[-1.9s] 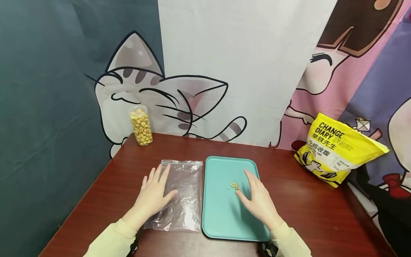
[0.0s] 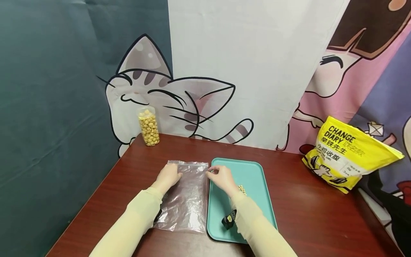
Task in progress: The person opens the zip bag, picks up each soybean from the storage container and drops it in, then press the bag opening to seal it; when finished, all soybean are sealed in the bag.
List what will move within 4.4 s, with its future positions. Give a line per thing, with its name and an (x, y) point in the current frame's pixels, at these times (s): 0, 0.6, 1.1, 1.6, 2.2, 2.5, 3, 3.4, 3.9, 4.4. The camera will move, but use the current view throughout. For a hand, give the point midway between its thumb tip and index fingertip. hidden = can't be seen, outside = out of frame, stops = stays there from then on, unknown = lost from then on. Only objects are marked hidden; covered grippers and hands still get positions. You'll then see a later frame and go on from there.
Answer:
clear plastic zip bag: (184, 196) (184, 196) (184, 196) (182, 200) (175, 204) (170, 206) (173, 204) (174, 199) (176, 196) (176, 193)
left hand: (178, 174) (182, 168) (178, 166) (177, 167) (179, 166) (180, 169) (194, 177) (203, 180) (207, 184) (207, 192)
right hand: (206, 173) (202, 171) (204, 164) (201, 170) (199, 178) (201, 179) (200, 190) (204, 195) stops

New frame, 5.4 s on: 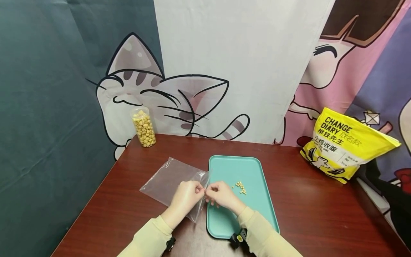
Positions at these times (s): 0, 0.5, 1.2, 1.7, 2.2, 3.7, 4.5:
left hand: (201, 193) (199, 193) (190, 192) (186, 189) stops
right hand: (206, 197) (207, 197) (212, 196) (217, 196) (220, 196) (216, 197) (229, 190)

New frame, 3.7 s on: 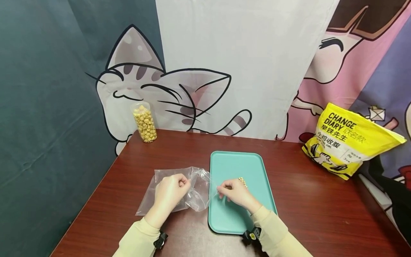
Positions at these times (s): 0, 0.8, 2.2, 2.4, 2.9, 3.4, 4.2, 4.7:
clear plastic zip bag: (179, 191) (182, 188) (179, 185) (179, 184) (180, 185) (183, 186) (186, 188) (187, 188)
small yellow soybean: hidden hidden (246, 189) (246, 189) (243, 186) (228, 186) (222, 189) hidden
left hand: (187, 185) (186, 185) (178, 181) (179, 180) (181, 181) (187, 183) (192, 184) (191, 183)
right hand: (218, 194) (231, 186) (249, 190) (249, 190) (244, 188) (229, 189) (223, 190) (229, 184)

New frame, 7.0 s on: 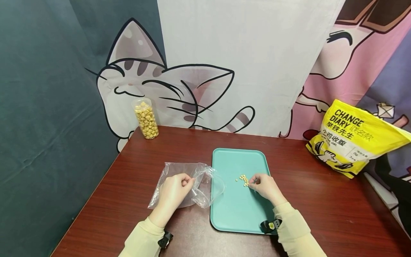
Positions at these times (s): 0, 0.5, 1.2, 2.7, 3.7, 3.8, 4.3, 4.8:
small yellow soybean: (249, 185) (246, 182) (229, 185) hidden hidden hidden hidden hidden
right hand: (251, 186) (247, 185) (229, 187) (231, 183) (249, 184) stops

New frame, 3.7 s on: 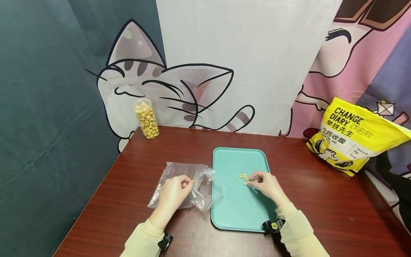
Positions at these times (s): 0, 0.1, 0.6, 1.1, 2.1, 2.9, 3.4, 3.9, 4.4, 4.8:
small yellow soybean: hidden hidden (248, 183) (247, 180) (231, 184) (225, 187) hidden hidden hidden hidden
right hand: (249, 183) (250, 183) (250, 184) (250, 182) (231, 187) (225, 189) (229, 185) (239, 182) (247, 184) (248, 184)

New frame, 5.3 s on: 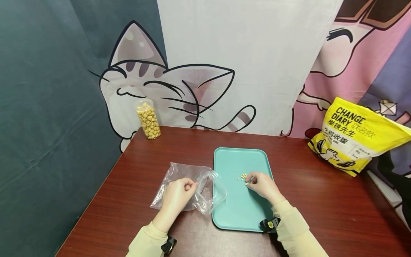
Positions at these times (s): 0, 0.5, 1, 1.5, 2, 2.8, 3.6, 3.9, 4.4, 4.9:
small yellow soybean: (246, 184) (246, 184) (248, 183) (240, 183) (227, 188) hidden hidden hidden hidden hidden
right hand: (247, 185) (248, 186) (249, 185) (241, 185) (228, 190) (228, 190) (243, 182) (248, 183) (249, 186) (247, 187)

